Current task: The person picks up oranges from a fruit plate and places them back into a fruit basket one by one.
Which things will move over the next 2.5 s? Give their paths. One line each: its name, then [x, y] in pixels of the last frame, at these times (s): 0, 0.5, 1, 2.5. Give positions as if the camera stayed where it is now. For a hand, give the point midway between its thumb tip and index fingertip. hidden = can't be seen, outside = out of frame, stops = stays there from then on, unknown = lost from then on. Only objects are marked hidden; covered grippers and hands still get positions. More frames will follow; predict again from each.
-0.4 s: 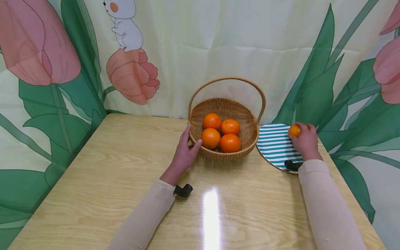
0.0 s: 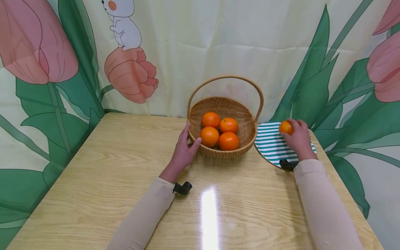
orange: [286, 128] [281, 128] [278, 126] [260, 121]
right hand: [288, 125] [282, 125] [279, 124] [259, 122]

